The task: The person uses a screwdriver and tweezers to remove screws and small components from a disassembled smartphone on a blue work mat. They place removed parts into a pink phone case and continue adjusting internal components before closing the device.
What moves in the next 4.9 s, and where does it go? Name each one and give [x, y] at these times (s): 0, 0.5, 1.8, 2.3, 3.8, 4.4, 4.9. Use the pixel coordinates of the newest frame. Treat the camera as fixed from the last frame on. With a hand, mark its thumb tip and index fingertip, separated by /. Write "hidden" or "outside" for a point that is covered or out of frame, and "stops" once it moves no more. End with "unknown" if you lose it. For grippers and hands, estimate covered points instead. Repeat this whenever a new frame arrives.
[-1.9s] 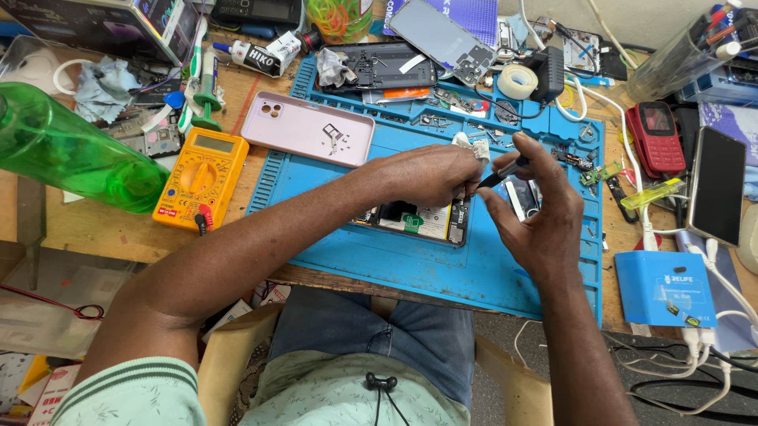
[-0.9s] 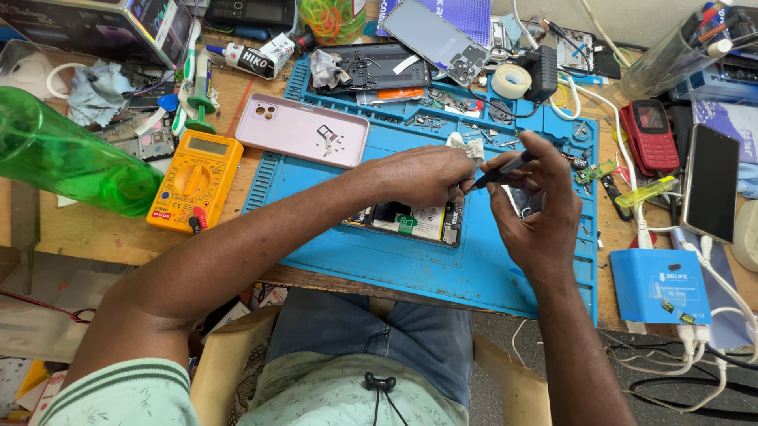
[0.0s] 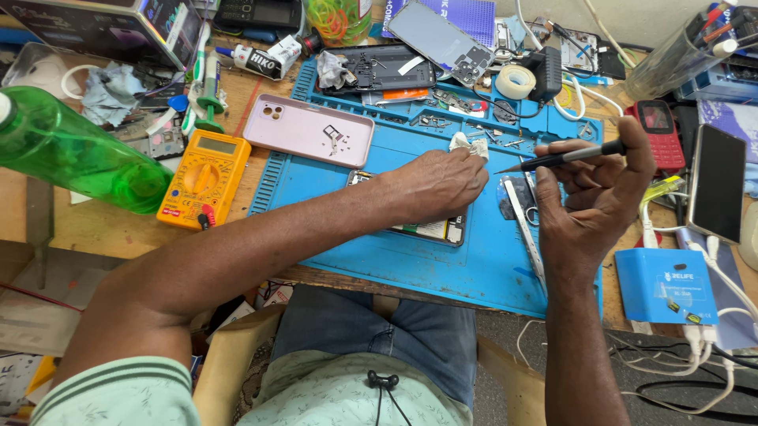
black and silver precision screwdriver: [561, 157] [556, 153] [475, 156] [484, 154] stops
left hand: [467, 200]/[465, 185] [346, 126]/[337, 124] [465, 177]/[485, 125] [473, 175]/[488, 129] [479, 180]/[489, 132] [484, 193]/[496, 129] [482, 186]/[495, 127]
right hand: [540, 174]/[618, 138] [534, 173]/[595, 132] [467, 175]/[481, 119] [475, 165]/[487, 115] [466, 174]/[486, 120] [469, 172]/[487, 119] [473, 174]/[493, 118]

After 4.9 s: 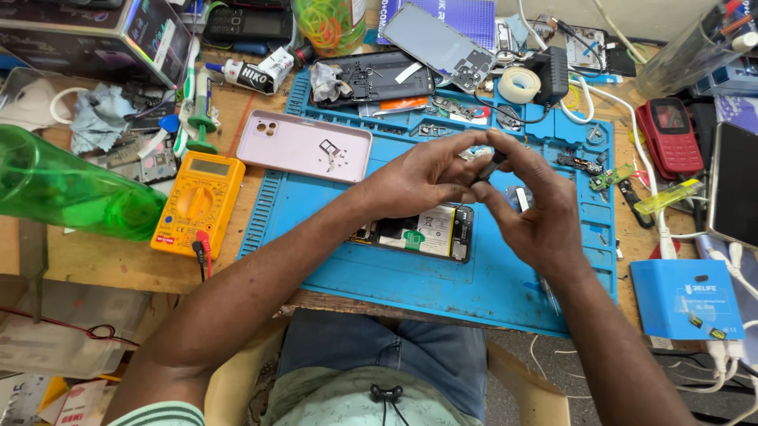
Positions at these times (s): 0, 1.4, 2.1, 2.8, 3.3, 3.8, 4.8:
black and silver precision screwdriver: [487, 169] [525, 157] [530, 166] [492, 181] [483, 184] [492, 183] [493, 182]
left hand: [486, 201]/[499, 137] [457, 201]/[456, 195] [349, 134]/[346, 125] [430, 237]/[444, 199] [466, 200]/[485, 144] [483, 210]/[493, 166] [491, 208]/[503, 159]
right hand: [477, 188]/[496, 131] [507, 173]/[566, 111] [506, 179]/[555, 108] [480, 194]/[501, 139] [473, 204]/[488, 149] [488, 191]/[498, 151] [482, 197]/[494, 152]

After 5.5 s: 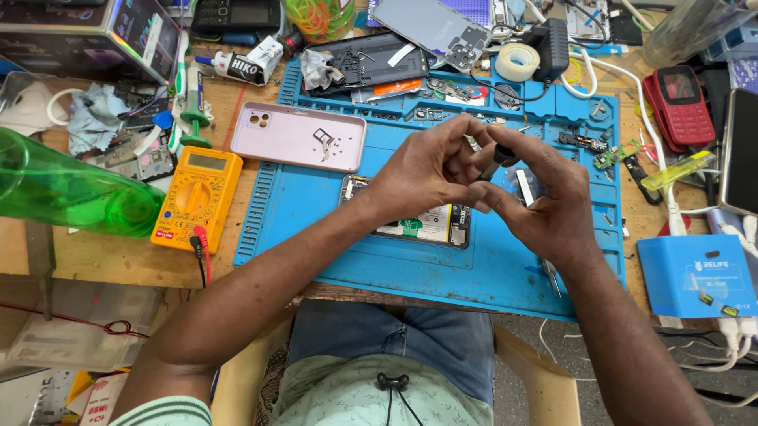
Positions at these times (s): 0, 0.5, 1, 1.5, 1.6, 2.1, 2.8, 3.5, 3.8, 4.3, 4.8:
black and silver precision screwdriver: [493, 166] [492, 165] [515, 153] [602, 120] [600, 121] [588, 122] [527, 155] [530, 173] stops
silver metal tweezers: [540, 234] [540, 234] [540, 234] [540, 234] [540, 234] [540, 234] [540, 234] [545, 213] [699, 217] [545, 228] [534, 212]
left hand: [485, 203]/[492, 149] [452, 193]/[464, 178] [460, 203]/[460, 199] [464, 198]/[458, 191] [459, 200]/[455, 191] [460, 194]/[461, 179] [319, 122]/[321, 121] [431, 249]/[440, 185] [425, 261]/[434, 196] [428, 250]/[446, 212] [427, 247]/[443, 209]
right hand: [479, 189]/[497, 128] [481, 195]/[499, 115] [498, 180]/[548, 90] [568, 146]/[689, 96] [570, 147]/[690, 100] [560, 149]/[674, 90] [517, 160]/[528, 97] [554, 250]/[561, 218] [642, 250]/[677, 199] [514, 218]/[517, 202] [509, 211]/[510, 204]

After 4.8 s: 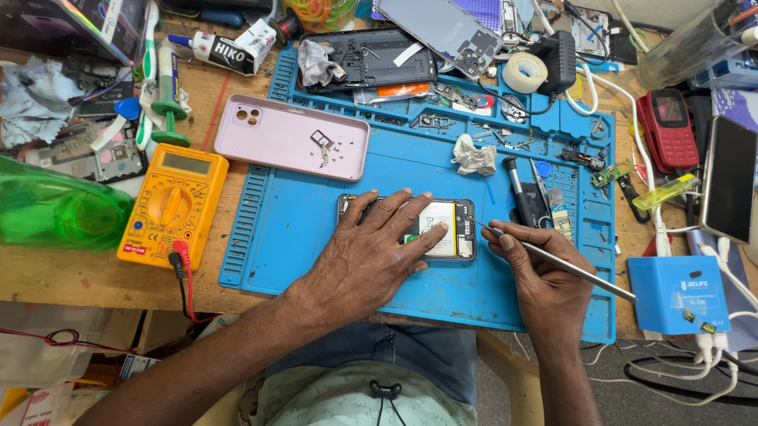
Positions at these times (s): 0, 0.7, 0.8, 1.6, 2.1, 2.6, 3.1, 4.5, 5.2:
opened smartphone: [406, 227] [406, 227] [406, 227] [406, 227] [411, 230] [438, 248] [413, 208] [406, 193] [413, 196]
silver metal tweezers: [559, 263] [570, 259] [574, 263] [634, 302] [625, 267] [621, 308] stops
left hand: [422, 271]/[440, 232] [422, 264]/[441, 229] [428, 246]/[449, 223] [458, 207]/[454, 207] [385, 262]/[391, 204] [412, 253]/[414, 232] [377, 189]/[454, 204] [393, 200]/[393, 165] [404, 201]/[401, 164]
right hand: [506, 237]/[506, 230] [512, 233]/[513, 228] [517, 233]/[517, 228] [549, 240]/[552, 237] [577, 274]/[605, 232] [478, 271]/[497, 223] [549, 180]/[557, 173] [545, 176]/[547, 163] [541, 168]/[549, 148]

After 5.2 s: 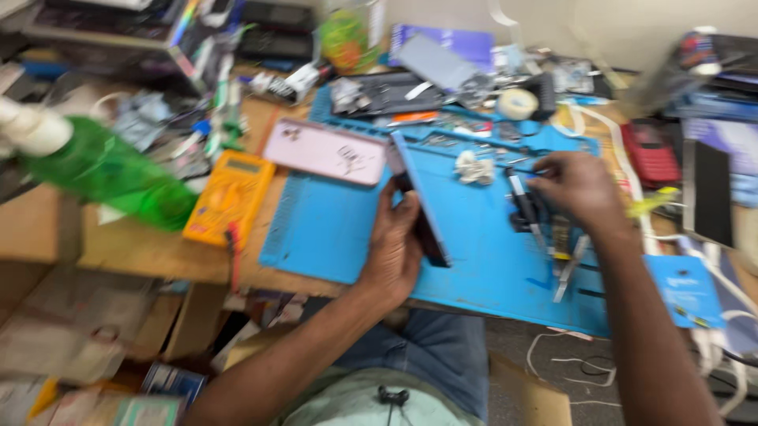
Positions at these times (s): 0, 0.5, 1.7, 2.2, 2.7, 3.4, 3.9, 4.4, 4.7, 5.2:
opened smartphone: [417, 199] [414, 197] [417, 194] [417, 202] [416, 203] [419, 204] [419, 203] [418, 203] [422, 205] [430, 216]
small blue pry pick: [528, 183] [525, 183] hidden [492, 246] [489, 246] [486, 242] [482, 240] [478, 240] [476, 237] [470, 225]
left hand: [409, 195]/[407, 173] [406, 197]/[401, 175] [416, 200]/[393, 178] [432, 208]/[405, 180] [440, 212]/[404, 178] [447, 217]/[406, 178] [448, 218]/[403, 175] [446, 215]/[405, 174] [452, 218]/[414, 176] [464, 232]/[425, 186]
right hand: [529, 184]/[535, 168] [533, 190]/[526, 179] [540, 188]/[538, 176] [492, 253]/[499, 236] [488, 253]/[496, 237] [487, 249]/[492, 234] [481, 248]/[490, 237] [478, 247]/[483, 238] [475, 242]/[482, 236] [471, 224]/[480, 217]

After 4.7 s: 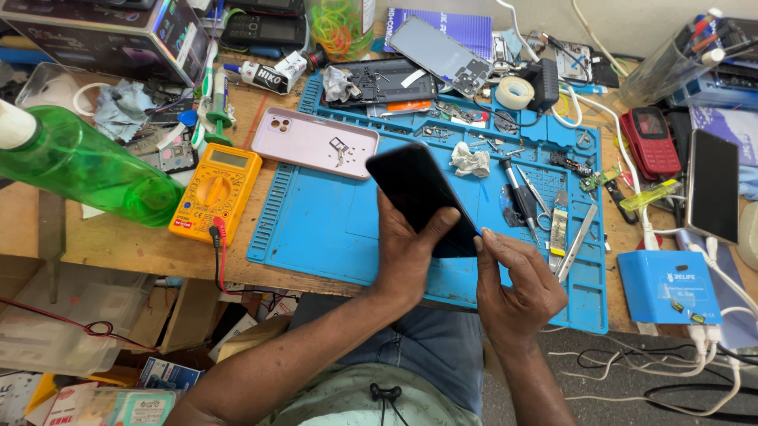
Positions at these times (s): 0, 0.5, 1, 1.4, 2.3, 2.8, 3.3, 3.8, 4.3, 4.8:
opened smartphone: [423, 200] [429, 214] [441, 222] [461, 224] [482, 248] [473, 246] [469, 249] [441, 235] stops
small blue pry pick: [478, 234] [474, 220] [487, 213] [521, 229] [530, 253] [526, 250] [522, 248] [520, 246] [512, 250] [516, 272]
left hand: [454, 215]/[415, 170] [465, 229]/[426, 181] [476, 250]/[442, 194] [478, 252]/[458, 198] [505, 261]/[488, 235] [505, 262]/[494, 236] [482, 246]/[483, 218] [481, 249]/[486, 230] [478, 258]/[490, 246] [480, 266]/[478, 252]
right hand: [477, 239]/[485, 233] [473, 221]/[483, 214] [487, 220]/[504, 214] [518, 237]/[540, 234] [537, 260]/[550, 254] [526, 272]/[523, 252] [514, 258]/[515, 242] [517, 252]/[533, 252] [509, 255]/[522, 257] [517, 276]/[530, 271]

